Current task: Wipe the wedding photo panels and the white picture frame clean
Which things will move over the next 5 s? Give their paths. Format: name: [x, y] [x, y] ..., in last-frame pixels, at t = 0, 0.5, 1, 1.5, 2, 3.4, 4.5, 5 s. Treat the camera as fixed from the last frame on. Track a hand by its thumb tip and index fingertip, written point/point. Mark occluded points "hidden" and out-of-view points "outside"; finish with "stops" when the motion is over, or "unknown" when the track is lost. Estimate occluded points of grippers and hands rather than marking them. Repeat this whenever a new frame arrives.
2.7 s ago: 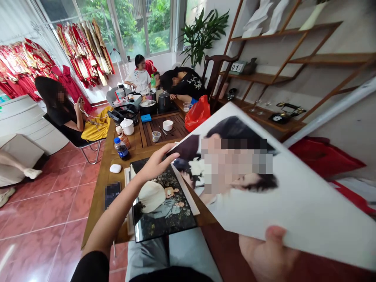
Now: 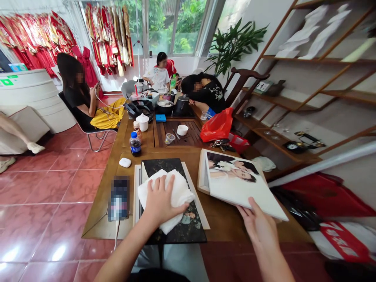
white cloth: [166, 198] [166, 198] [170, 201] [179, 209] [179, 190] [180, 200] [181, 194] [187, 208]
left hand: [187, 204]/[174, 176] [178, 196]/[170, 176] [154, 202]/[150, 188] [155, 192]/[159, 180] [149, 194]/[156, 180] [149, 192]/[153, 180] stops
right hand: [245, 198]/[251, 194] [239, 201]/[244, 208] [240, 214]/[235, 220] [171, 232]/[159, 200] [169, 209]/[161, 183] [182, 227]/[176, 201] [175, 217]/[163, 191] [183, 239]/[167, 207]

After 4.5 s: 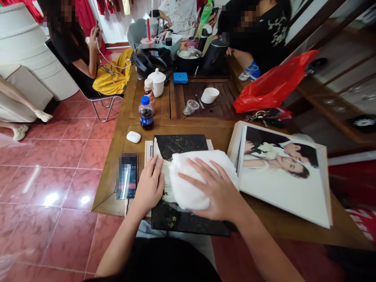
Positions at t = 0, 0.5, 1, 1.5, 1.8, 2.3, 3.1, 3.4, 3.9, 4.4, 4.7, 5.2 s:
white cloth: [203, 180] [209, 199] [203, 168] [214, 203] [210, 186] [209, 203] [206, 205] [205, 181] [209, 204] [205, 171] [211, 195] [207, 173]
right hand: [190, 203]/[179, 174] [199, 227]/[182, 194] [188, 186]/[181, 161] [200, 226]/[189, 196] [195, 207]/[187, 180] [193, 229]/[182, 197] [192, 234]/[177, 203] [189, 202]/[182, 176] [195, 229]/[182, 198] [188, 189]/[182, 166] [195, 219]/[186, 190] [191, 191]/[185, 167]

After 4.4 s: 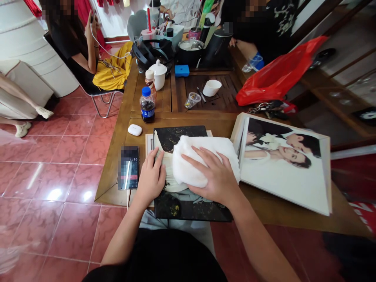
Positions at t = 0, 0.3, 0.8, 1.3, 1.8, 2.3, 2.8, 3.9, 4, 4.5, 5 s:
white cloth: [205, 161] [211, 184] [208, 163] [216, 189] [209, 165] [205, 187] [203, 201] [198, 201] [206, 201] [200, 192] [216, 178]
right hand: [189, 180]/[183, 157] [196, 208]/[186, 180] [191, 182]/[186, 158] [202, 211]/[192, 183] [193, 186]/[186, 161] [195, 215]/[179, 186] [193, 232]/[174, 201] [185, 229]/[169, 199] [191, 226]/[177, 196] [180, 217]/[172, 188] [199, 196]/[194, 172]

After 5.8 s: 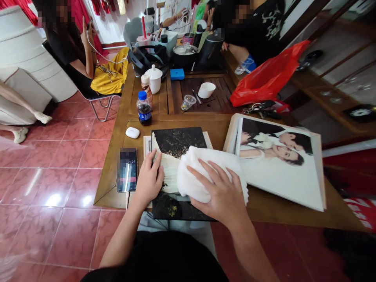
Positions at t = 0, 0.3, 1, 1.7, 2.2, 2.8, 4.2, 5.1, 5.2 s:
white cloth: [210, 175] [197, 180] [197, 170] [198, 178] [194, 148] [205, 182] [211, 187] [184, 142] [186, 144]
right hand: [191, 191]/[187, 167] [178, 200]/[171, 175] [181, 194]/[171, 170] [186, 203]/[173, 177] [179, 168]/[172, 147] [193, 208]/[179, 180] [198, 209]/[187, 181] [171, 162]/[162, 142] [172, 166]/[163, 146]

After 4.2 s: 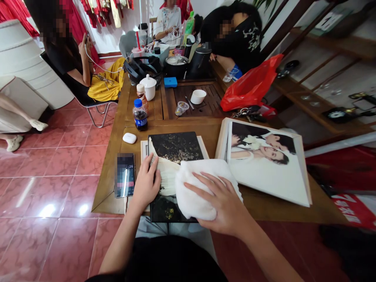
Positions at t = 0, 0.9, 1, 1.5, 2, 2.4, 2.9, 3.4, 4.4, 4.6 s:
white cloth: [207, 189] [180, 146] [182, 148] [192, 178] [200, 183] [195, 149] [197, 159] [212, 200] [209, 203] [193, 198]
right hand: [196, 211]/[184, 183] [168, 166]/[159, 147] [169, 170]/[160, 151] [183, 207]/[167, 183] [197, 212]/[177, 188] [180, 163]/[175, 143] [184, 177]/[178, 157] [198, 224]/[186, 196] [193, 228]/[180, 197] [179, 226]/[165, 196]

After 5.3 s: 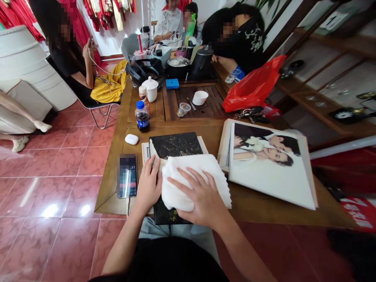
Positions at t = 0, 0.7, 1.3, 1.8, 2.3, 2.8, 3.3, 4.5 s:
white cloth: [194, 183] [195, 170] [198, 161] [197, 156] [182, 151] [193, 146] [173, 142] [211, 203]
right hand: [180, 204]/[169, 180] [181, 190]/[171, 169] [184, 177]/[177, 158] [181, 172]/[176, 154] [168, 168]/[161, 150] [176, 157]/[174, 141] [158, 156]/[154, 141] [194, 231]/[182, 198]

